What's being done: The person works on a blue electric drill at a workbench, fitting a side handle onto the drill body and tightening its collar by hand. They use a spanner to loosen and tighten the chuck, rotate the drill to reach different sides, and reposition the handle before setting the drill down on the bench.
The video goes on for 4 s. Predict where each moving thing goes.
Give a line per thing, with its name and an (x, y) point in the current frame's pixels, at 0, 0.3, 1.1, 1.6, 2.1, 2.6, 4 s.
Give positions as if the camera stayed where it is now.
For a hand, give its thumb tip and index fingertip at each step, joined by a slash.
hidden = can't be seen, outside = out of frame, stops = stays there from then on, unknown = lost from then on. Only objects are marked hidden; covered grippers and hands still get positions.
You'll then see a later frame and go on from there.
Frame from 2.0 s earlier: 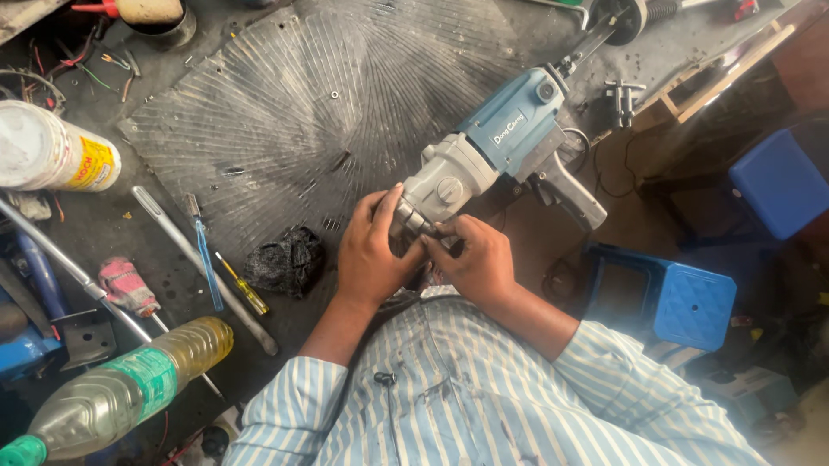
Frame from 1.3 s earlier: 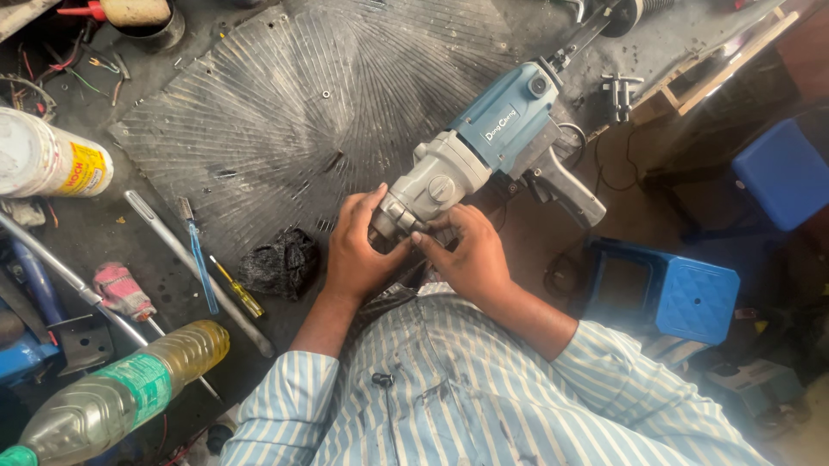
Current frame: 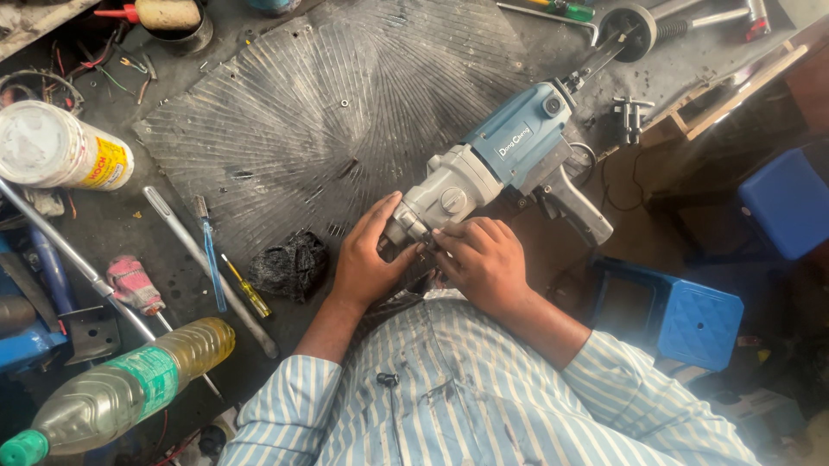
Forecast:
blue and grey electric drill: (490, 164) (489, 160) (485, 156) (480, 160) (479, 150) (467, 139) (480, 164)
black side handle with metal collar: (438, 249) (439, 247) (440, 245) (459, 269) (462, 265) (427, 272) (442, 198)
left hand: (424, 245)/(397, 193) (423, 243)/(396, 190) (418, 238)/(391, 187) (395, 258)/(384, 193) (403, 238)/(382, 183) (399, 236)/(378, 186) (315, 234)/(301, 212)
right hand: (437, 254)/(438, 235) (430, 250)/(438, 234) (427, 243)/(438, 232) (509, 266)/(514, 242) (561, 213)/(592, 182) (545, 185)/(584, 172) (443, 237)/(450, 201)

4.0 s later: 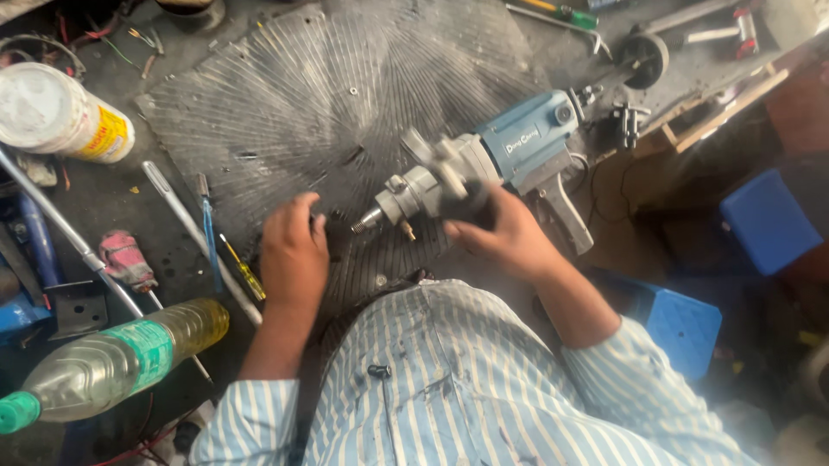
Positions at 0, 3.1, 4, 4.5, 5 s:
blue and grey electric drill: (495, 158) (495, 158) (495, 158) (463, 158) (441, 137)
black side handle with metal collar: (459, 189) hidden (360, 148) stops
left hand: (325, 220)/(313, 197) (444, 327)/(442, 323) (415, 363)/(411, 361) (328, 268)/(317, 269) (303, 235)/(295, 233)
right hand: (455, 229)/(462, 194) (497, 303)/(500, 304) (477, 351)/(489, 341) (548, 238)/(584, 212) (552, 74)/(593, 55)

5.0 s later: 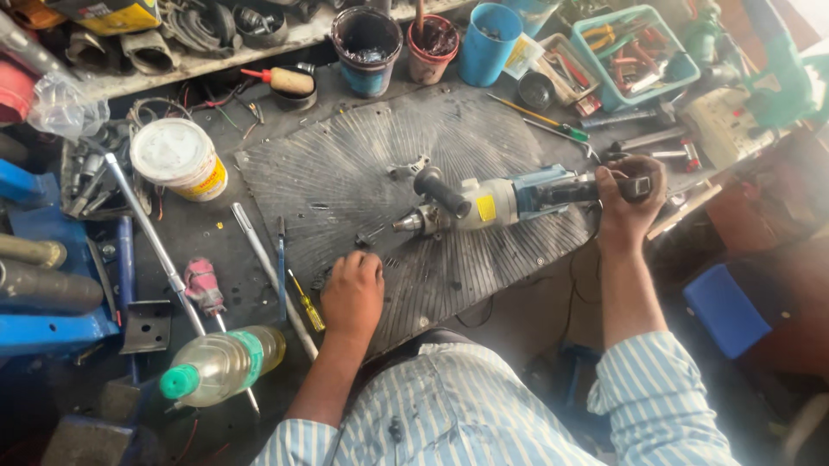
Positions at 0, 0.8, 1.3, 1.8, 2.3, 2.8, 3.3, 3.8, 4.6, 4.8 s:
black side handle with metal collar: (435, 188) (409, 116) (380, 127) stops
left hand: (379, 272)/(375, 269) (432, 139)/(411, 107) (445, 278)/(427, 216) (457, 275)/(442, 207) (464, 274)/(444, 204) (462, 274)/(439, 211) (462, 275)/(448, 216) (462, 268)/(423, 189) (427, 214)/(405, 191) (423, 213)/(403, 187)
right hand: (598, 164)/(626, 155) (572, 158)/(582, 163) (560, 146)/(576, 148) (569, 157)/(588, 157) (576, 156)/(587, 154) (570, 159)/(590, 139) (580, 180)/(610, 145) (511, 242)/(529, 210) (457, 253)/(454, 214) (460, 252)/(457, 216)

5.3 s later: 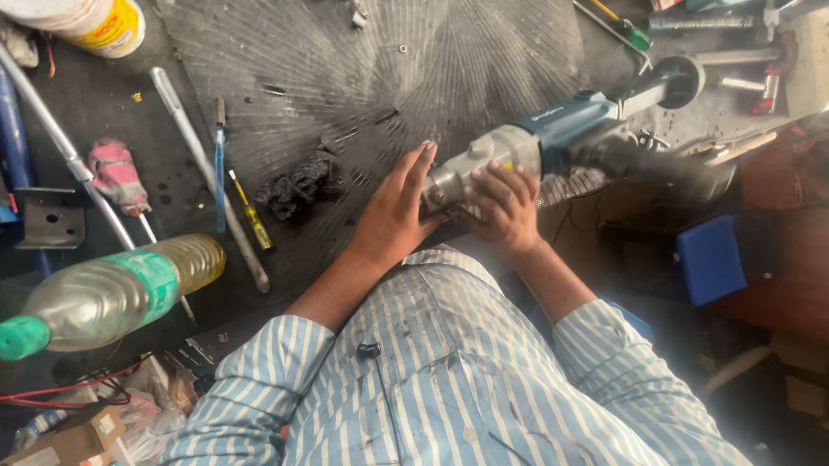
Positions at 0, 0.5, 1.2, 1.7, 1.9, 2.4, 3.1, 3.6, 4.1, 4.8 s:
blue and grey electric drill: (534, 149) (543, 142) (542, 119) (532, 131) (532, 136) (533, 124) (541, 127) stops
black side handle with metal collar: (358, 13) (358, 13) (358, 13) (358, 13) (358, 13) (358, 13) outside (457, 134) (453, 124) (449, 150)
left hand: (447, 219)/(432, 143) (453, 221)/(421, 121) (446, 204)/(426, 106) (435, 207)/(428, 125) (434, 213)/(416, 131) (394, 113)/(367, 49) outside (500, 154)/(456, 117) (493, 154)/(450, 115) (464, 178)/(433, 127)
right hand: (453, 202)/(468, 191) (471, 217)/(479, 147) (480, 185)/(459, 115) (460, 206)/(441, 136) (447, 206)/(425, 137) (450, 196)/(410, 109) (469, 203)/(457, 126) (467, 198)/(451, 119) (465, 197)/(451, 118) (458, 207)/(449, 129)

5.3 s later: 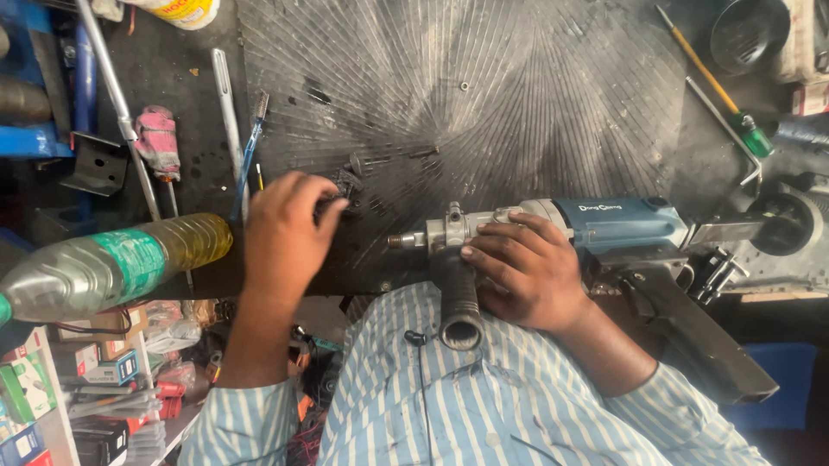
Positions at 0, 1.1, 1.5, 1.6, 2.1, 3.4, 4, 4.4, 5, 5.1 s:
black wing bolt: hidden (358, 203) (467, 219) (478, 216) (475, 226) (463, 236) (457, 232) (440, 236) (451, 236) (453, 232)
left hand: (339, 202)/(324, 188) (366, 215)/(360, 190) (443, 232)/(453, 201) (416, 215)/(426, 193) (361, 203)/(358, 190) (447, 234)/(451, 218) (460, 248)/(454, 211) (441, 250)/(447, 225) (452, 254)/(448, 216) (457, 243)/(442, 211)
right hand: (480, 281)/(465, 248) (496, 256)/(494, 233) (469, 246)/(476, 211) (475, 238)/(483, 209) (488, 251)/(484, 231) (478, 272)/(478, 253) (469, 246)/(486, 227) (497, 224)/(505, 206) (506, 228)/(515, 209) (507, 228)/(516, 210)

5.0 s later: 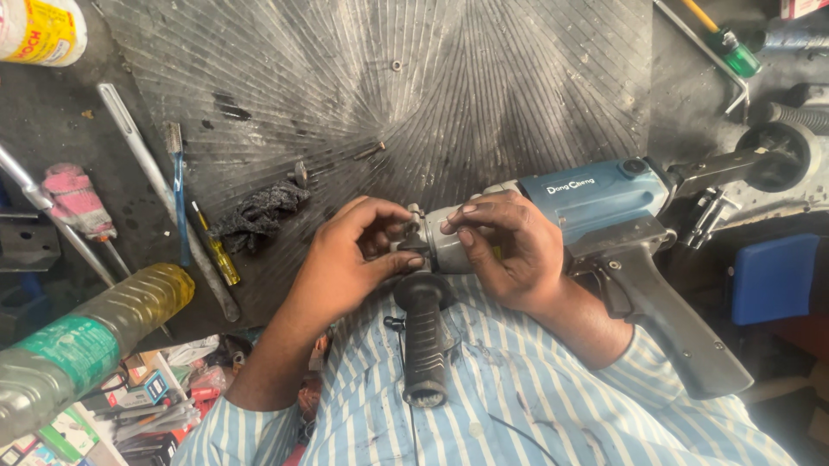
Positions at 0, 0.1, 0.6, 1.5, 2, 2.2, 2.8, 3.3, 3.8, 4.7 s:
black wing bolt: (413, 242) (413, 239) (422, 240) (413, 236) (416, 238) (418, 237) (420, 235) (420, 232) (423, 231) (431, 233)
left hand: (417, 261)/(406, 220) (420, 250)/(397, 219) (421, 251)/(413, 230) (416, 256)/(402, 223) (413, 254)/(403, 228) (417, 250)/(405, 224) (414, 241)/(401, 227) (415, 244)/(421, 212) (419, 242)/(409, 214) (417, 254)/(430, 237)
right hand: (466, 229)/(471, 210) (467, 230)/(472, 211) (468, 233)/(472, 214) (437, 251)/(430, 221) (434, 253)/(431, 229) (431, 252)/(434, 232) (437, 245)/(438, 227) (452, 220)/(455, 206) (450, 249)/(435, 233) (447, 233)/(443, 216)

